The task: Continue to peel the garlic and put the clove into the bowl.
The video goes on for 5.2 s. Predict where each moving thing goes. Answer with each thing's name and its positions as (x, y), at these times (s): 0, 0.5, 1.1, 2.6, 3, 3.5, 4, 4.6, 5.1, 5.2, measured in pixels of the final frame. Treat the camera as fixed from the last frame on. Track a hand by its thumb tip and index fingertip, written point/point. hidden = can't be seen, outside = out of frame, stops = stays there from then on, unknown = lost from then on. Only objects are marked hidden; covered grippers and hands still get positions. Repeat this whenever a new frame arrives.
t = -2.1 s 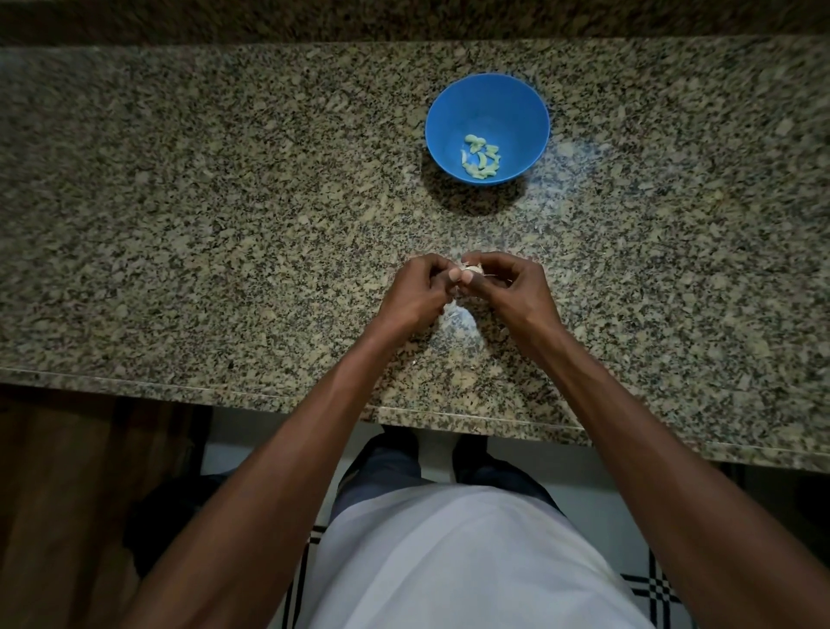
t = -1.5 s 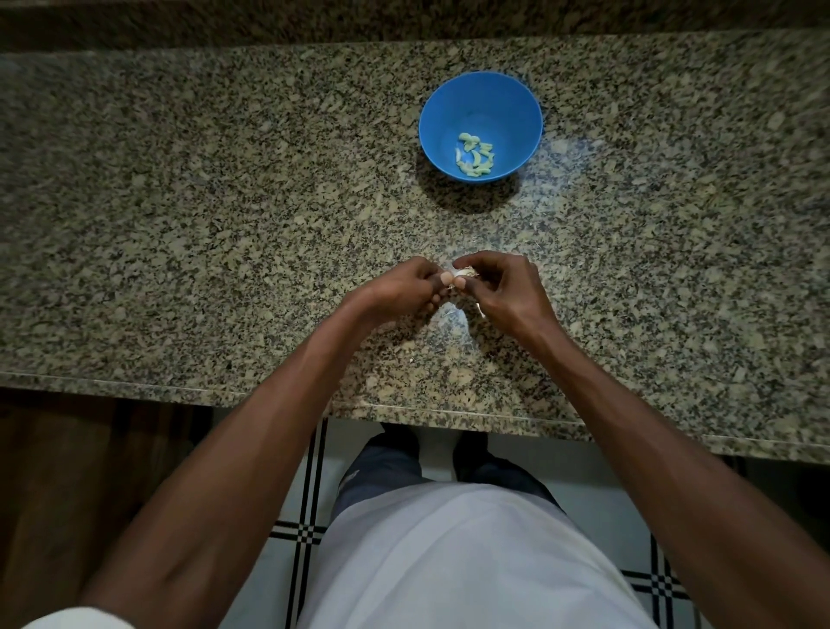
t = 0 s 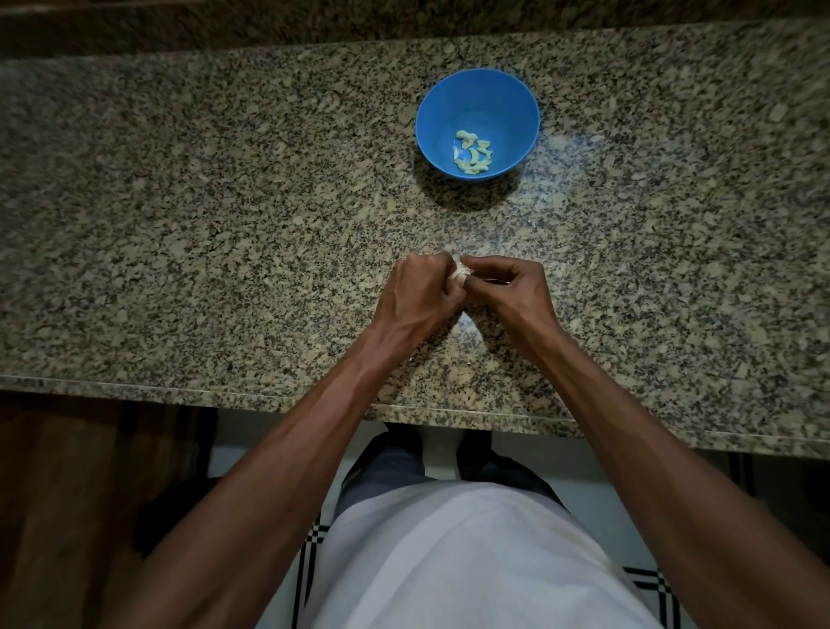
small garlic clove: (459, 274) (445, 265) (442, 270) hidden (467, 291) (466, 277) (467, 276) (460, 275) (470, 278) (470, 283)
left hand: (453, 276)/(450, 279) (438, 273)/(440, 272) (439, 287)/(435, 277) (429, 292)/(425, 272) (464, 299)/(463, 277) (456, 278)/(455, 270) (454, 276)/(460, 268) (446, 276)/(456, 271) (429, 313)/(434, 309) (426, 317)/(430, 307)
right hand: (464, 284)/(466, 264) (472, 275)/(467, 255) (513, 271)/(515, 255) (482, 299)/(491, 317) (481, 294)/(474, 284) (477, 275)/(475, 271) (474, 285)/(467, 282) (467, 281)/(459, 278) (473, 286)/(463, 276) (475, 293)/(466, 283)

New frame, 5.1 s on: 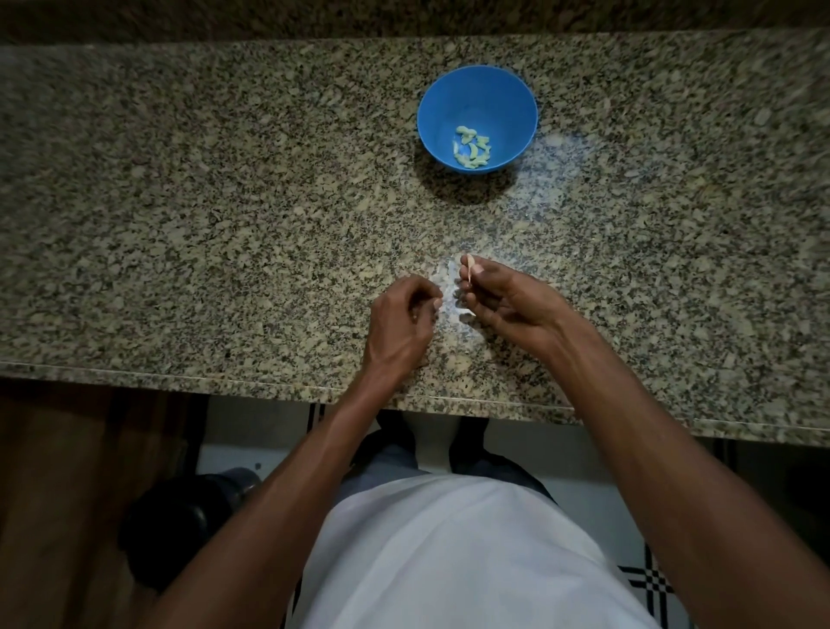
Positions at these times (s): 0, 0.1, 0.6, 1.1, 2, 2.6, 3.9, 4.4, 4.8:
small garlic clove: (469, 267) (470, 272) (455, 282) (456, 280) (462, 282) (466, 274) (446, 271) stops
left hand: (429, 301)/(434, 297) (426, 306)/(430, 296) (447, 276)/(445, 267) (453, 285)/(456, 284) (457, 283)/(453, 276) (458, 279)/(455, 277) (440, 281)/(444, 267) (443, 281)/(438, 269) (445, 274)/(438, 271)
right hand: (473, 275)/(463, 265) (474, 281)/(466, 272) (459, 290)/(459, 285) (458, 291)/(463, 284) (466, 285)/(474, 268) (481, 270)/(473, 273) (478, 298)/(472, 292) (456, 272)/(453, 265) (455, 278)/(455, 269)

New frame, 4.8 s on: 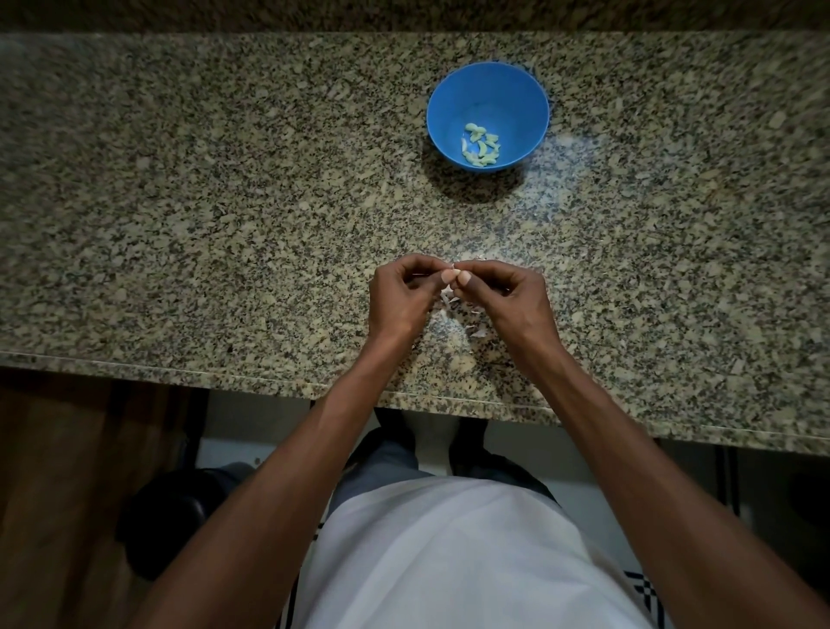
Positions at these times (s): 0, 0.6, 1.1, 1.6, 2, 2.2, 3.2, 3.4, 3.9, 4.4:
small garlic clove: (456, 272) (456, 272) (460, 276) (483, 267) (475, 275) (465, 278) (458, 276) (460, 273) (461, 271) (489, 249)
left hand: (452, 273)/(444, 269) (448, 272)/(429, 242) (464, 272)/(437, 253) (439, 281)/(444, 273) (435, 278)/(429, 286) (452, 273)/(452, 267) (449, 271)/(448, 272) (451, 268)/(449, 267) (456, 268)/(452, 262) (449, 265)/(454, 251)
right hand: (462, 277)/(461, 268) (462, 279)/(466, 270) (464, 285)/(470, 277) (490, 264)/(480, 261) (481, 288)/(477, 273) (473, 288)/(469, 280) (468, 271)/(474, 262) (470, 270)/(465, 268) (466, 274)/(467, 272) (492, 255)/(494, 250)

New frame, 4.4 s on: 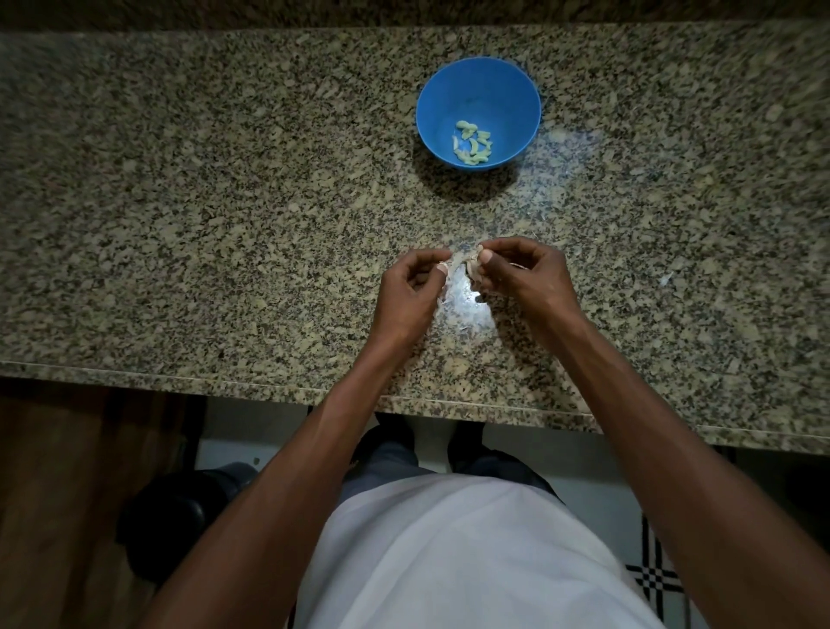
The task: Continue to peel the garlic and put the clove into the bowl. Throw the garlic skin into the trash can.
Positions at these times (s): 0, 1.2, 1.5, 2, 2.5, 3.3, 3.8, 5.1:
small garlic clove: (481, 250) (504, 234) stops
plump unpeeled garlic clove: (472, 268) (472, 268) (472, 268) (485, 254) (494, 254) stops
thin unpeeled garlic clove: hidden hidden hidden hidden (442, 259) (479, 268) stops
bunch of papery garlic skin: (444, 267) (417, 280) (401, 285) (401, 285) (394, 279) (403, 292) (422, 317) (309, 336)
left hand: (441, 268)/(445, 253) (417, 281)/(419, 273) (403, 285)/(405, 279) (401, 287)/(404, 278) (391, 284)/(397, 267) (397, 288)/(406, 279) (420, 338)/(411, 286) (301, 335)/(303, 336)
right hand: (484, 257)/(486, 251) (607, 310)/(603, 295) (463, 313)/(459, 298) (484, 260)/(488, 270) (453, 283)/(440, 268) (489, 321)/(479, 313) (444, 336)/(441, 306) (307, 335)/(309, 332)

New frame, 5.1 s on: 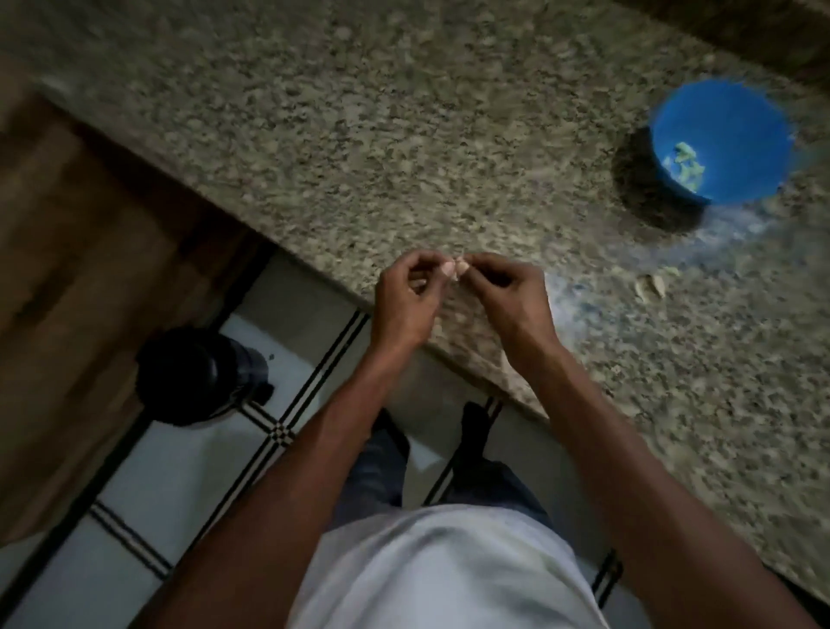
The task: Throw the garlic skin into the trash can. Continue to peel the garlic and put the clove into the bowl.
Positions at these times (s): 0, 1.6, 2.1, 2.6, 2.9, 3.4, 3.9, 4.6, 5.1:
small garlic clove: (669, 271) (669, 271) (669, 271) (669, 271) (669, 271) (669, 271) (669, 271) (666, 267) (744, 188)
bunch of papery garlic skin: (455, 267) (161, 395) (172, 387) (181, 380) hidden hidden hidden hidden hidden
left hand: (448, 262)/(448, 265) (162, 406)/(164, 404) unknown
right hand: (459, 265)/(457, 263) (173, 391)/(168, 391) unknown

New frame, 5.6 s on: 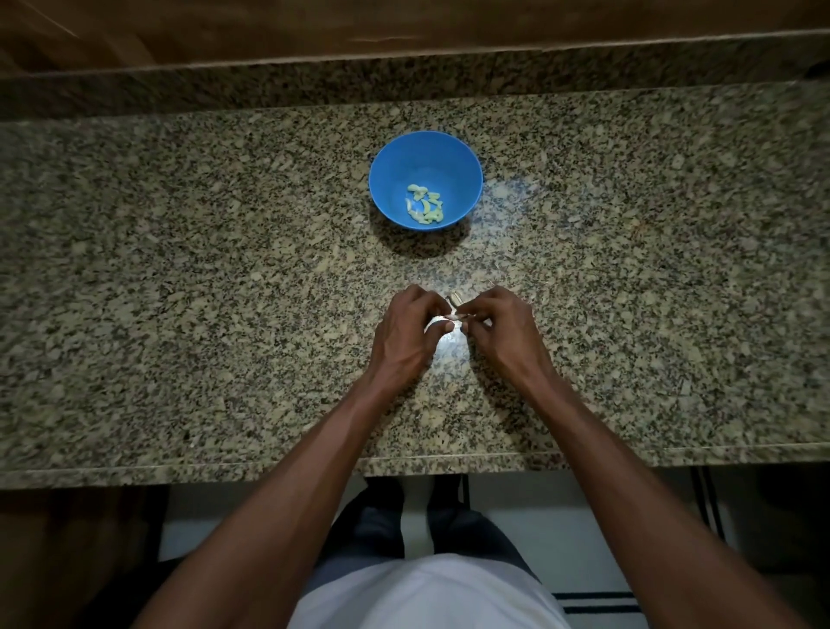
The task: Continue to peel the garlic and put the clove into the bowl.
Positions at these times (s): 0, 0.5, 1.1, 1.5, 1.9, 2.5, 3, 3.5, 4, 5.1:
thin unpeeled garlic clove: (455, 318) (447, 330) (439, 356) (436, 352) (434, 344) (433, 333) (427, 334) (420, 335) (413, 336) (408, 343)
left hand: (453, 319)/(447, 315) (436, 327)/(441, 333) (433, 370)/(436, 365) (426, 347)/(422, 339) (424, 339)/(424, 345) (421, 331)/(425, 329) (399, 334)/(394, 311) (398, 337)/(393, 311) (411, 335)/(413, 323) (405, 348)/(410, 354)
right hand: (468, 318)/(463, 308) (463, 331)/(454, 326) (458, 347)/(453, 339) (460, 342)/(457, 333) (435, 345)/(437, 337) (438, 336)/(432, 335) (428, 338)/(436, 343) (421, 342)/(426, 341) (420, 345)/(426, 342) (429, 343)/(416, 336)

